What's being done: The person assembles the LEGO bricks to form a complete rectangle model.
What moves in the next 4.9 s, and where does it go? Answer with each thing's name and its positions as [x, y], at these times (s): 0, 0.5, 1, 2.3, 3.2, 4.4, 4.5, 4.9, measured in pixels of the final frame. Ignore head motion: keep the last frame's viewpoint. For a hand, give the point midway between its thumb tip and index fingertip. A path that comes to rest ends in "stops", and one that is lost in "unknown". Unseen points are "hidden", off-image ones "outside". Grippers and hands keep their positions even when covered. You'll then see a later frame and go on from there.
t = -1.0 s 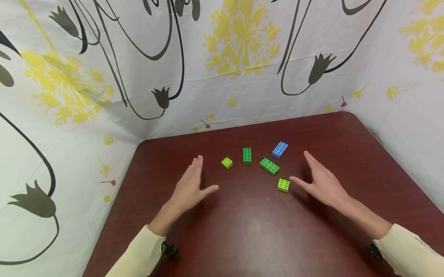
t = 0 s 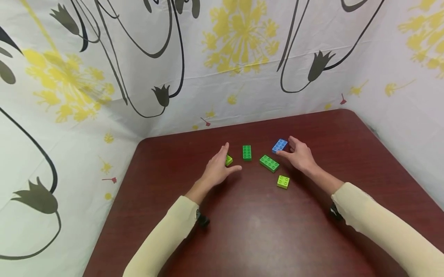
long green LEGO brick: [247, 152] [247, 152] [247, 152] [250, 148] [244, 157] [231, 182] [231, 183] [233, 185]
long blue LEGO brick: [280, 146] [279, 146] [279, 145] [275, 148] [271, 155] [258, 179] [258, 180] [257, 182]
left hand: [238, 155] [249, 150] [252, 150] [251, 147] [245, 157] [231, 182] [232, 183] [234, 185]
right hand: [288, 143] [285, 141] [281, 142] [278, 147] [272, 153] [259, 177] [258, 179] [257, 182]

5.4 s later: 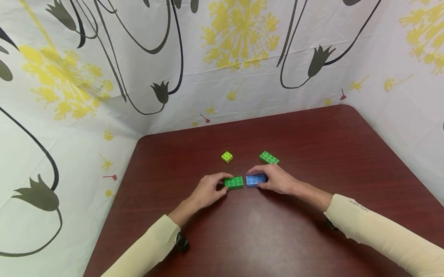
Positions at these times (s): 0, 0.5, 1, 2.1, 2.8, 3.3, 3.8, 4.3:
left hand: [235, 183] [234, 182] [232, 182] [235, 182] [235, 181] [234, 181] [233, 179] [230, 174]

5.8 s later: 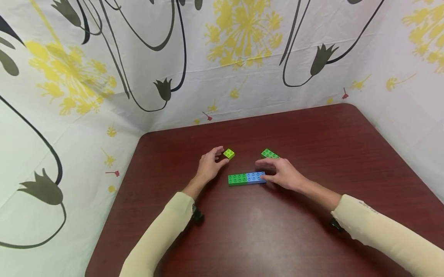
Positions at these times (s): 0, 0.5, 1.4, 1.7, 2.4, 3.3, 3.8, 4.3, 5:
small lime square LEGO brick: [229, 154] [229, 153] [229, 159] [229, 162] [230, 171] [231, 176] stops
left hand: [230, 154] [233, 152] [233, 157] [233, 162] [234, 171] [236, 177] stops

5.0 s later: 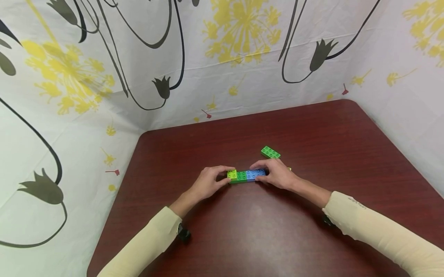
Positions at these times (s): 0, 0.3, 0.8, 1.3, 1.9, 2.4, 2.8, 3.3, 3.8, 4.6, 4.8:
right hand: [256, 174] [256, 174] [256, 174] [255, 174] [256, 174] [256, 174] [256, 173] [260, 163] [272, 151] stops

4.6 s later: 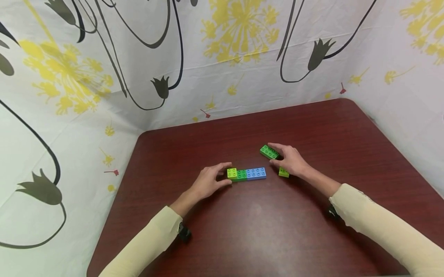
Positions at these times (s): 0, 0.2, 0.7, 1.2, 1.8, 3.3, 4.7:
long light green LEGO brick: [269, 152] [269, 152] [269, 152] [268, 152] [262, 156] [246, 170] [246, 171]
right hand: [274, 153] [274, 152] [274, 152] [274, 152] [267, 157] [251, 170] [253, 171]

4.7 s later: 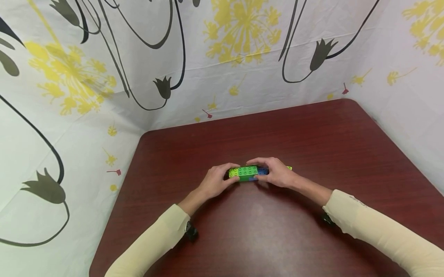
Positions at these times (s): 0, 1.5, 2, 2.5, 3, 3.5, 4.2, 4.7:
right hand: [254, 171] [255, 171] [254, 172] [254, 172] [254, 171] [256, 168] [273, 159] [281, 162]

